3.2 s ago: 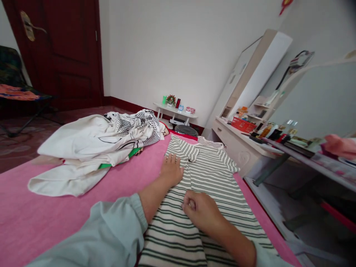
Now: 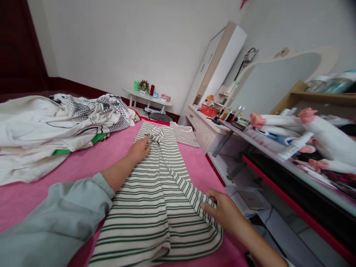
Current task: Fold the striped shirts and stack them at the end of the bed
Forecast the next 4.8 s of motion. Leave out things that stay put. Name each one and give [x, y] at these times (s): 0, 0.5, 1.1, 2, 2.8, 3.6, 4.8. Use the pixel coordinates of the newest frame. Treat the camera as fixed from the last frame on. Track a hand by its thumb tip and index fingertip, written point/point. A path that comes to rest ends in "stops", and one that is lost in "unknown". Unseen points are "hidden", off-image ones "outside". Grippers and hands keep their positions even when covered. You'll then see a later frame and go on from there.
green and white striped shirt: [160, 179] [157, 166] [156, 165] [150, 163] [152, 160] hidden [153, 178]
left hand: [150, 147]/[151, 137] [149, 146]/[150, 137] [154, 138]/[157, 137] [147, 129]/[142, 127] [149, 128]/[148, 123] unknown
right hand: [202, 205]/[206, 206] [157, 210]/[151, 201] [166, 198]/[161, 200] [155, 178]/[153, 166] [151, 183]/[149, 171] [152, 183]/[149, 172] [161, 169]/[152, 163]

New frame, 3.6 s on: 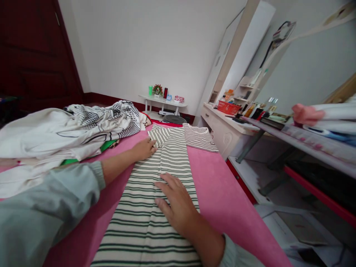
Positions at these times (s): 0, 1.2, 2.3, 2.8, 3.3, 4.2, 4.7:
green and white striped shirt: hidden [158, 195] [154, 201] [149, 208] [135, 223] [164, 167] [164, 163]
right hand: [157, 201]/[154, 185] [169, 181]/[159, 173] [208, 226]/[186, 219] outside/[176, 251] unknown

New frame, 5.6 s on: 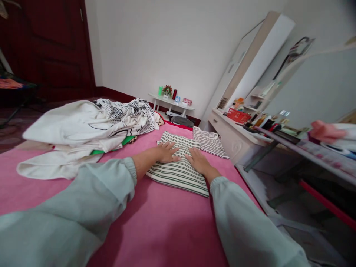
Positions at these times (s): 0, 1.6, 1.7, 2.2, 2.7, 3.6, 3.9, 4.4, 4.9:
left hand: [180, 160]/[178, 149] [152, 167]/[141, 176] [154, 167]/[144, 175] [156, 170]/[143, 178] [155, 172]/[142, 177] [155, 144]/[156, 144] [165, 142]/[160, 142] [164, 140]/[163, 139] [163, 140]/[163, 134]
right hand: [186, 156]/[190, 149] [191, 170]/[194, 164] [191, 170]/[194, 164] [191, 170]/[193, 164] [191, 170]/[194, 164] [181, 160]/[178, 159] stops

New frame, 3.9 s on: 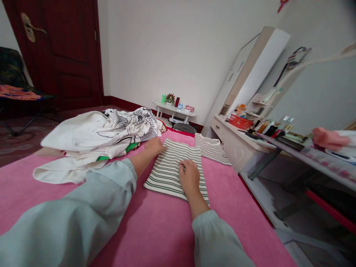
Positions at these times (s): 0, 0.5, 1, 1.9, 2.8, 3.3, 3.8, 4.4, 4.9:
green and white striped shirt: [177, 169] [176, 168] [175, 170] [177, 168] [180, 154] [161, 132] [163, 173] [170, 178] [172, 177]
left hand: [167, 148]/[162, 148] [166, 146]/[165, 145] [165, 146]/[165, 140] [163, 176]/[159, 169] [159, 186]/[153, 181] [141, 131]/[135, 128] [190, 242]/[197, 222] [149, 158]/[148, 158] [153, 171]/[146, 171]
right hand: [183, 166]/[179, 164] [183, 166]/[180, 165] [183, 166]/[180, 165] [184, 167]/[180, 165] [160, 150]/[161, 148] [171, 119]/[170, 117] [203, 167]/[206, 164] [200, 174]/[198, 167] unknown

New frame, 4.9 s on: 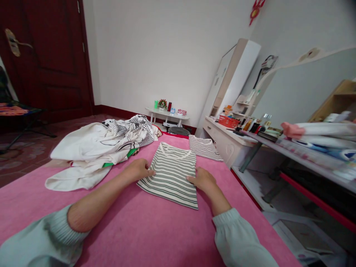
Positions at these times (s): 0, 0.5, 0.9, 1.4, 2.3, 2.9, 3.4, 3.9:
green and white striped shirt: [171, 174] [174, 173] [182, 173] [184, 175] [191, 175] [206, 135] [203, 146] [206, 147]
left hand: [154, 172]/[148, 172] [158, 166]/[156, 167] [175, 167]/[175, 166] [175, 168]/[179, 168] [168, 159]/[167, 155] [169, 158]/[169, 154] stops

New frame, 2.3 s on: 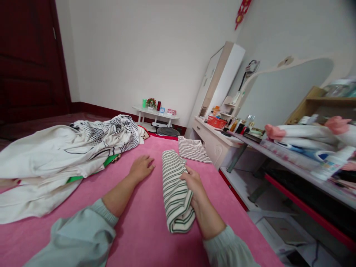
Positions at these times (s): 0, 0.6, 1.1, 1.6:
green and white striped shirt: [177, 189] [195, 138] [192, 149] [195, 149]
right hand: [182, 177]/[177, 165] [196, 132]/[194, 132] [200, 144]/[200, 145] [206, 154]/[211, 151]

